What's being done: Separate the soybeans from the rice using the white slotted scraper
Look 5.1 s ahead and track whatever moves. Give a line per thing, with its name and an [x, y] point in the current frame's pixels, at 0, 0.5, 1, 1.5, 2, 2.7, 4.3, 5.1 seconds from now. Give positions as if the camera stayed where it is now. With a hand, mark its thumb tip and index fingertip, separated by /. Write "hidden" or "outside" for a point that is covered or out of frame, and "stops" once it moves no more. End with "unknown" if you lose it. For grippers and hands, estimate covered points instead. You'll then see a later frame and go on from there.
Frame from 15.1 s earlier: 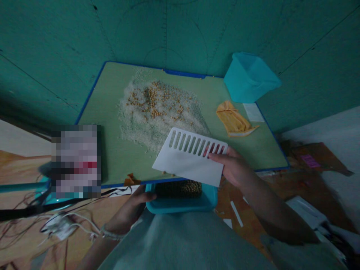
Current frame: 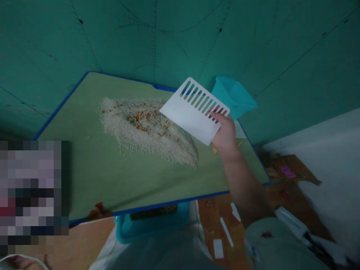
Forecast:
white slotted scraper: [195, 111] [193, 123] [192, 126] [186, 130] [181, 144] [183, 144] [179, 164] [176, 190]
teal rectangular tub of beans: [153, 221] [153, 221] [152, 223] [155, 222] [159, 236] [153, 236] hidden [149, 251]
pile of rice and soybeans: [147, 130] [147, 130] [147, 130] [144, 129] [138, 128] [137, 128] [132, 135] [132, 135]
right hand: [212, 114]/[215, 110] [207, 123]/[209, 119] [206, 125]/[209, 122] [200, 128]/[202, 125] [197, 143]/[198, 140] [198, 144]/[198, 140] [196, 163]/[195, 158] [194, 185]/[193, 181]

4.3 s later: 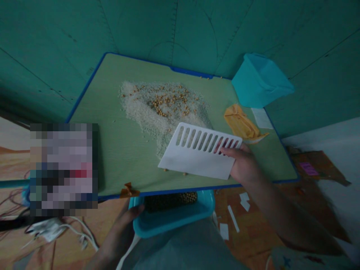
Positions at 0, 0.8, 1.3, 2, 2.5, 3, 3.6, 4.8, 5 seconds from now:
white slotted scraper: [201, 151] [199, 175] [208, 134] [196, 147] [194, 159] [196, 190] [250, 123] [231, 150] [234, 146]
teal rectangular tub of beans: hidden [177, 229] [157, 239] [166, 229] [168, 228] [170, 231] [167, 220] [171, 219] [171, 218]
right hand: [220, 150]/[219, 145] [219, 172]/[217, 168] [227, 136]/[230, 133] [215, 145]/[215, 140] [214, 156]/[212, 152] [217, 183]/[216, 180] [279, 113]/[278, 120] [255, 144]/[245, 139] [261, 144]/[253, 137]

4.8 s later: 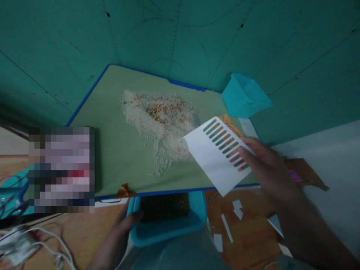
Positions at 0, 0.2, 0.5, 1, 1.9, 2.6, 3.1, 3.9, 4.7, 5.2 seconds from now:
white slotted scraper: [220, 153] [223, 150] [219, 150] [212, 157] [212, 159] [206, 171] [215, 167] [220, 158] [217, 171] [213, 180]
right hand: [239, 148]/[233, 144] [245, 148]/[239, 142] [239, 150]/[232, 144] [235, 158]/[227, 148] [233, 159]/[224, 150] [230, 170]/[217, 161] [241, 169]/[230, 159] [242, 158]/[234, 149] [239, 172]/[230, 162] [239, 181]/[229, 172]

